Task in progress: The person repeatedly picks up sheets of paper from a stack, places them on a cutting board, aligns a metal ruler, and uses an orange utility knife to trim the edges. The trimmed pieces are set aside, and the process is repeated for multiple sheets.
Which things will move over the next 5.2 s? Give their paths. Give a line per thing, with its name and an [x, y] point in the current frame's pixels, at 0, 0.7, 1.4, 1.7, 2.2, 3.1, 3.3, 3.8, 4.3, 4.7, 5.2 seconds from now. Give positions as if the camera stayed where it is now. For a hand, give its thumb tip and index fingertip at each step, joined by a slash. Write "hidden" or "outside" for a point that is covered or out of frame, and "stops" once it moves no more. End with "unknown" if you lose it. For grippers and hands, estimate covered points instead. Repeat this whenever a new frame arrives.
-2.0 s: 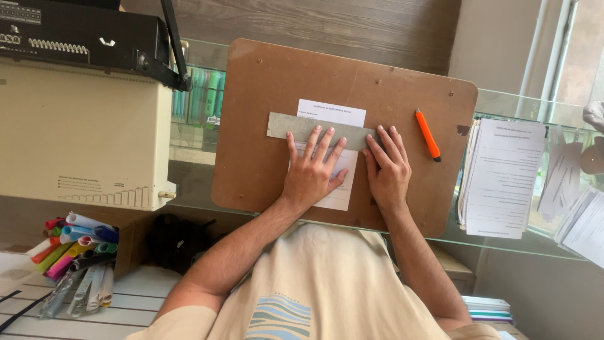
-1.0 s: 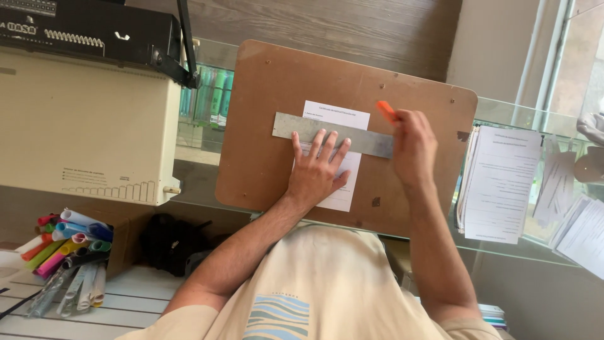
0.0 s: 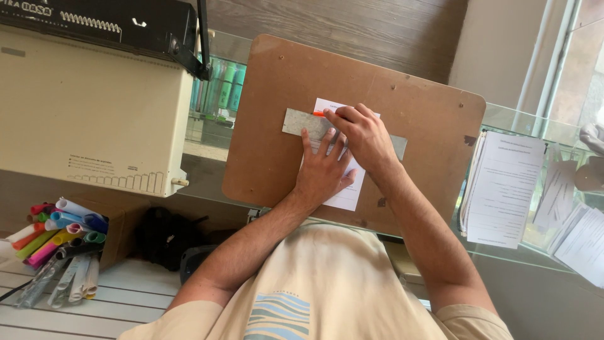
metal ruler: [344, 134] [344, 135] [344, 144] [346, 144] [344, 143] [351, 146] [352, 148] [353, 151] [354, 148] [346, 145] [340, 141]
orange utility knife: [333, 116] [399, 134] [419, 140] [427, 142] stops
printed paper sheet: [337, 160] [336, 159] [336, 161] [336, 161] [334, 163] [331, 167] [331, 167] [331, 167] [343, 173] [351, 191] [350, 182]
printed paper strip: hidden hidden [347, 115] [341, 114] [337, 114] [499, 206] [554, 236] [560, 196] [556, 192] stops
left hand: [352, 168]/[350, 146] [352, 168]/[357, 142] [349, 167]/[353, 146] [349, 166]/[355, 146] [347, 165]/[351, 147] [347, 169]/[354, 149] [347, 169]/[353, 149] [342, 169]/[347, 157] [374, 205]/[357, 181] [367, 213]/[368, 200] [355, 212]/[362, 189]
right hand: [343, 123]/[325, 113] [407, 141]/[391, 132] [405, 133]/[410, 124] [345, 127]/[355, 106] [343, 127]/[353, 116] [493, 205]/[492, 210] [548, 235]/[546, 232] [547, 202]/[573, 194] [451, 182]/[453, 171] [369, 165]/[373, 138] [370, 152]/[377, 137]

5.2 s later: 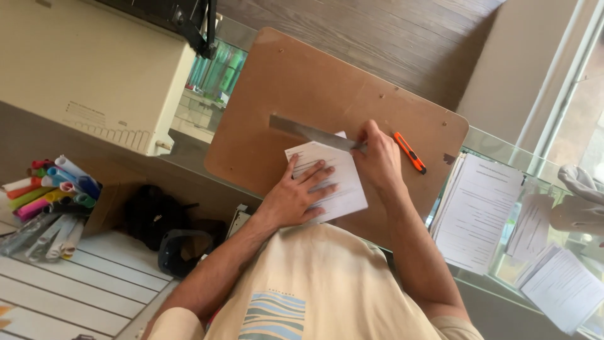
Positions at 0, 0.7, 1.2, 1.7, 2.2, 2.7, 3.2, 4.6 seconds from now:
metal ruler: [324, 137] [352, 143] [324, 137] stops
orange utility knife: [410, 152] [410, 152] [410, 152] [410, 152] [410, 152] [410, 152] [410, 152] [380, 128]
printed paper sheet: [327, 178] [314, 154] stops
left hand: [327, 208]/[337, 187] [316, 174]/[320, 157] [337, 173]/[336, 143] [338, 180]/[342, 145] [338, 175]/[342, 144] stops
right hand: [353, 154]/[361, 139] [358, 179]/[375, 159] [340, 162]/[351, 148] [352, 166]/[359, 158] [354, 166]/[359, 157] [354, 165]/[359, 156] [353, 166]/[359, 156] [383, 139]/[387, 132]

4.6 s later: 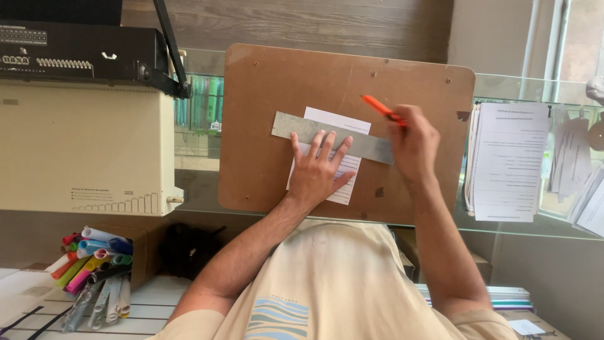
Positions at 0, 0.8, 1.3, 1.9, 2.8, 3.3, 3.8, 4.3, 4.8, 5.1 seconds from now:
metal ruler: [334, 138] [335, 137] [334, 138] [334, 148] [336, 153] [338, 157] [343, 157] [341, 154] [349, 156] [347, 161]
orange utility knife: [385, 110] [328, 121] [376, 134] [431, 128] [430, 133] stops
printed paper sheet: [328, 157] [328, 156] [329, 156] [329, 159] [326, 167] [327, 167] [327, 167] [327, 167] [341, 173] [366, 204]
narrow paper strip: hidden hidden [338, 120] [338, 120] [343, 122] [397, 168] [538, 189] [575, 168] [577, 162] [577, 162]
left hand: [356, 171]/[350, 140] [353, 168]/[346, 142] [354, 171]/[350, 140] [350, 171]/[346, 146] [332, 125]/[332, 122] [388, 177]/[387, 171] [360, 161]/[366, 153] [356, 162]/[359, 151] [405, 224]/[368, 183] [400, 229]/[399, 218]
right hand: [391, 120]/[393, 113] [343, 127]/[323, 118] [397, 140]/[375, 132] [423, 143]/[436, 124] [344, 169]/[346, 157] [393, 165]/[387, 162] [542, 186]/[552, 183] [565, 170]/[589, 160] [444, 201]/[446, 177] [390, 203]/[388, 165]

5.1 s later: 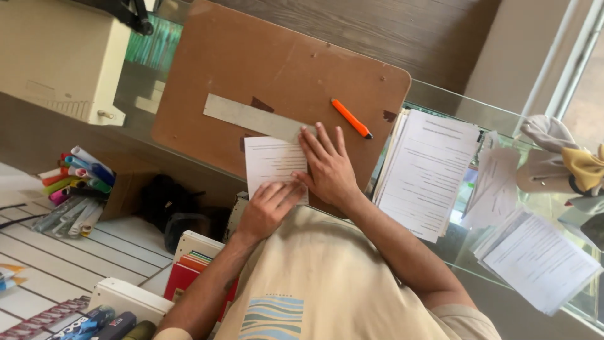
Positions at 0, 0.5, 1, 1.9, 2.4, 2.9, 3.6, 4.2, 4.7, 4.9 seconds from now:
metal ruler: [262, 122] [269, 121] [269, 121] [269, 121] [269, 121] [269, 121] [269, 121] [263, 123] [322, 109] [343, 114]
printed paper sheet: [277, 171] [323, 167] [404, 227] [535, 262] stops
printed paper sheet: [428, 175] [428, 175] [428, 175] [428, 175] [421, 176] [377, 225] [283, 154] [174, 111] [226, 111] [259, 116]
left hand: [298, 203]/[302, 193] [312, 197]/[324, 204] [382, 247]/[385, 252] [383, 219]/[390, 223] [389, 230]/[400, 229] [356, 201]/[347, 216] [263, 152]/[259, 134] [155, 109]/[145, 99] [201, 97]/[193, 77] [237, 102]/[229, 75]
right hand: [290, 172]/[299, 137] [416, 166]/[358, 167] [452, 247]/[433, 230] [557, 286]/[595, 304] [479, 232]/[463, 231] [464, 198]/[456, 191] [302, 153]/[302, 152] [286, 142]/[284, 113] [333, 138]/[342, 126] [328, 149]/[359, 132]

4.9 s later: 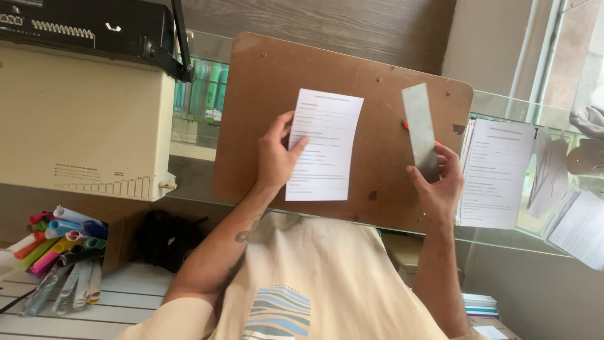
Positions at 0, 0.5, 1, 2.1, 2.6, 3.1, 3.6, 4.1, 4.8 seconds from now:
metal ruler: [421, 132] [368, 117] [332, 127] stops
orange utility knife: [406, 126] [406, 126] [406, 126] [406, 126] [406, 126] [406, 126] [406, 126] [426, 126] [324, 107]
printed paper sheet: [324, 145] [337, 145] [333, 147] stops
left hand: [308, 138]/[296, 111] [331, 187]/[339, 169] [344, 161]/[343, 135] [350, 159]/[349, 131] stops
right hand: [407, 168]/[437, 147] [375, 146]/[390, 127] [342, 143]/[346, 133] [355, 151]/[359, 138] [354, 152]/[359, 137] [354, 152]/[359, 138] [362, 151]/[367, 135] [431, 126]/[426, 126] [336, 110]/[318, 106]

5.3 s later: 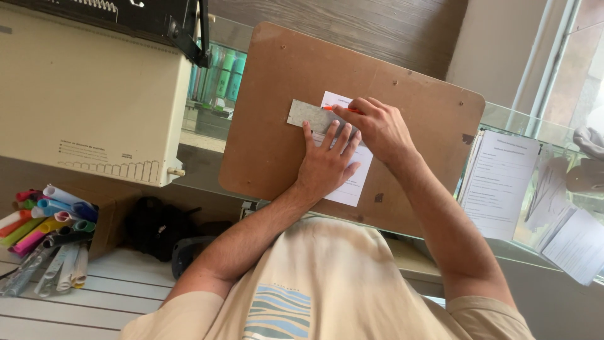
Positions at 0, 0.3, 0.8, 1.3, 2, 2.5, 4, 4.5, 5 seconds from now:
metal ruler: [348, 130] [348, 129] [350, 128] [351, 142] [361, 142] [357, 142] [372, 149] [368, 148] [353, 142]
orange utility knife: [343, 110] [371, 119] [415, 134] [436, 140] stops
printed paper sheet: [342, 151] [340, 151] [343, 150] [342, 154] [339, 157] [340, 161] [348, 164] [348, 164] [338, 160]
printed paper strip: hidden hidden [355, 109] [355, 109] [353, 111] [371, 108] [551, 202] [546, 187] [546, 187]
left hand: [357, 161]/[359, 134] [357, 161]/[359, 134] [357, 162]/[360, 134] [356, 163]/[353, 145] [332, 121]/[340, 93] [371, 113]/[362, 114] [390, 158]/[396, 146] [398, 187]/[401, 183] [357, 211]/[364, 184]
right hand: [352, 116]/[336, 110] [383, 124]/[365, 120] [426, 141]/[409, 135] [407, 162]/[420, 145] [338, 184]/[351, 154] [343, 187]/[358, 156] [543, 205]/[567, 197] [514, 203]/[526, 194] [379, 168]/[375, 149]

